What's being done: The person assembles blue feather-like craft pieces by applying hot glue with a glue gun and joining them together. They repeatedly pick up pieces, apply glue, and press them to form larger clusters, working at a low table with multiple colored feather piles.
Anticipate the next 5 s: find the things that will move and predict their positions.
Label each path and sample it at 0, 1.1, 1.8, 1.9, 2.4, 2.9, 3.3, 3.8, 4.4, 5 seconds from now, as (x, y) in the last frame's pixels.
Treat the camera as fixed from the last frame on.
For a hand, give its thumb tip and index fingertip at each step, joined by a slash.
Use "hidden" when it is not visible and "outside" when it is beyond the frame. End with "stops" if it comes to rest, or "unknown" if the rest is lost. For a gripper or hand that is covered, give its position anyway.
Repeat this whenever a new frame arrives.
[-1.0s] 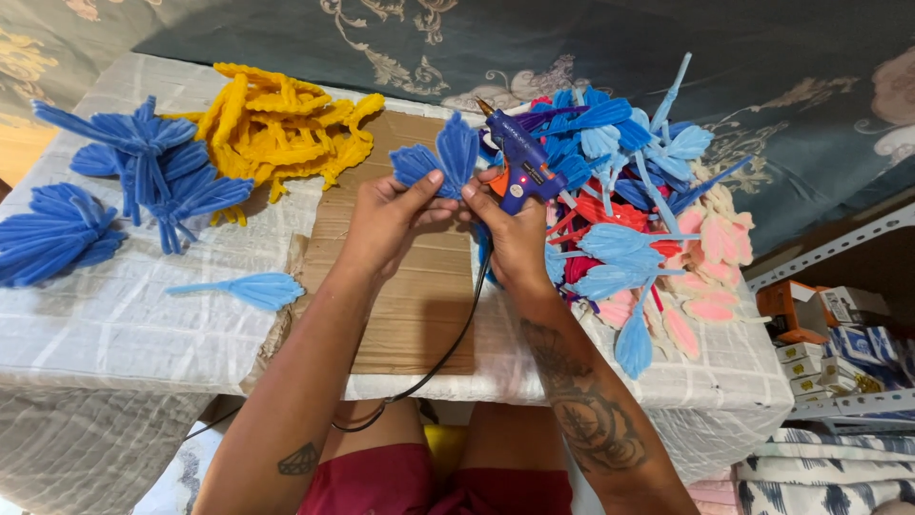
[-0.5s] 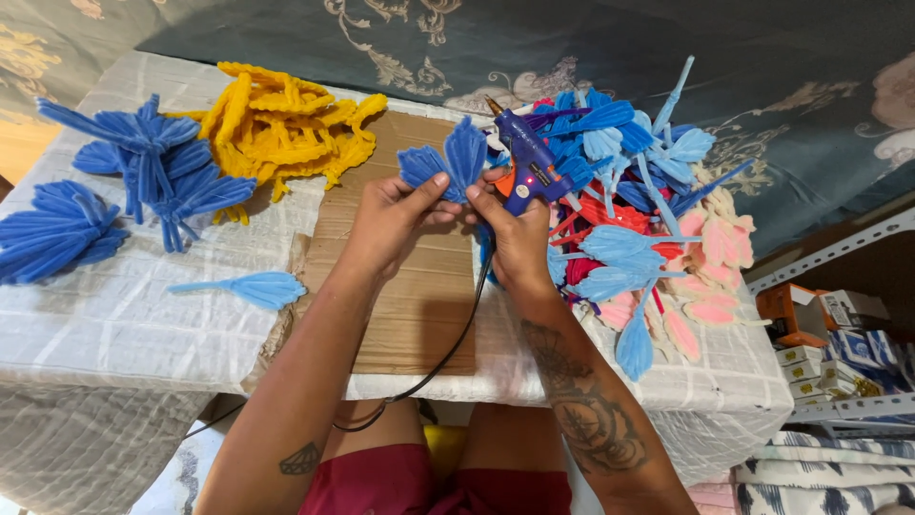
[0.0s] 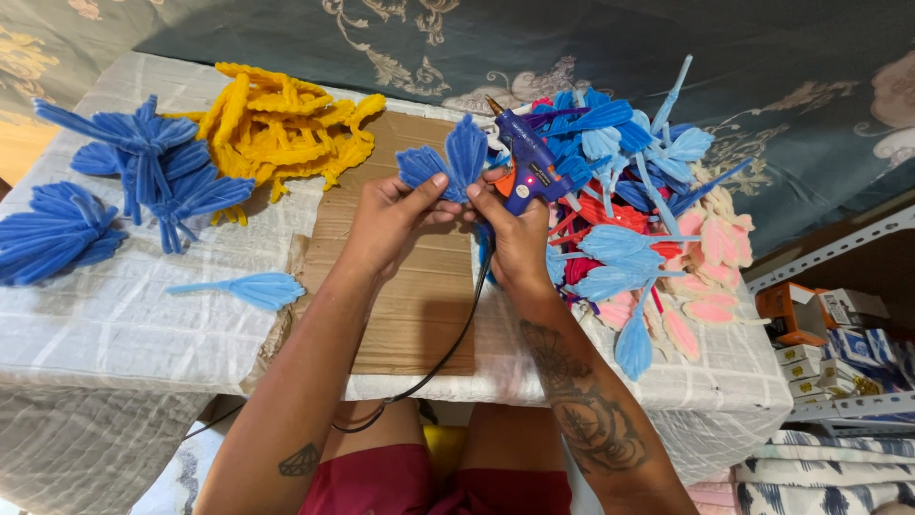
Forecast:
blue pipe-cleaner petal cluster: (449, 163) (448, 162) (445, 160) (446, 157) (362, 118) (458, 175) (461, 172) (462, 174) (468, 175) (485, 169)
blue hot glue gun: (528, 159) (526, 159) (519, 161) (516, 163) (424, 236) (429, 263) stops
left hand: (448, 177)/(448, 190) (450, 179)/(449, 189) (461, 192)/(448, 185) (464, 186)/(449, 178) (384, 142)/(363, 134) (463, 204)/(455, 191) (450, 197)/(447, 194) (456, 200)/(454, 192) (455, 199)/(452, 188) (467, 234)/(467, 206)
right hand: (471, 186)/(485, 175) (471, 186)/(485, 175) (462, 190)/(477, 180) (459, 191)/(475, 181) (444, 258)/(436, 220) (467, 200)/(474, 189) (468, 206)/(471, 195) (461, 206)/(464, 200) (459, 208)/(462, 197) (481, 200)/(484, 192)

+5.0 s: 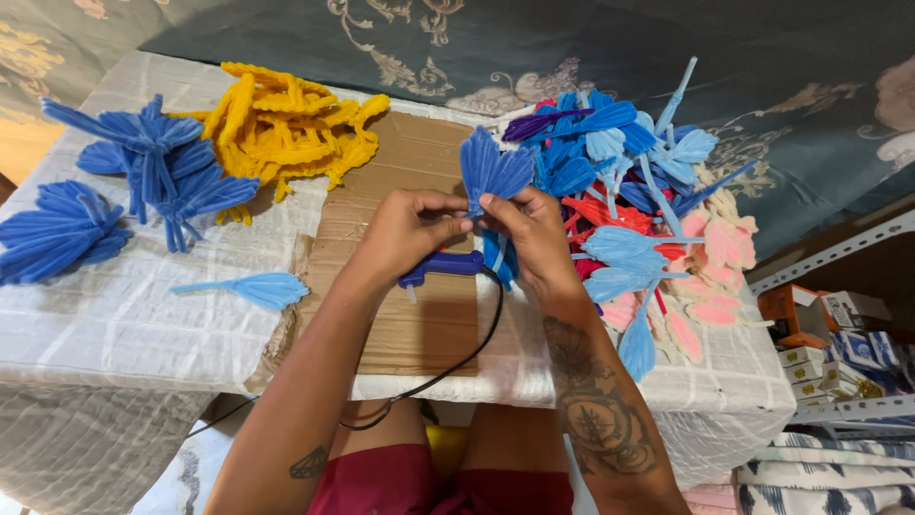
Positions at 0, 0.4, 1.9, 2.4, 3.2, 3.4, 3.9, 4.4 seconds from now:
blue pipe-cleaner petal cluster: (490, 169) (494, 167) (470, 190) (459, 171) (446, 175) (445, 176) (422, 169) (340, 136)
left hand: (473, 233)/(473, 206) (472, 231)/(468, 213) (475, 204)/(468, 199) (461, 190)/(453, 185) (462, 194)/(450, 194) (461, 192)/(450, 193) (452, 188)/(438, 196) (366, 138)/(358, 154)
right hand: (486, 199)/(489, 192) (486, 196)/(490, 191) (461, 217)/(463, 203) (467, 210)/(470, 196) (460, 211)/(466, 196) (454, 214)/(460, 196) (457, 217)/(457, 203) (446, 278)/(439, 238)

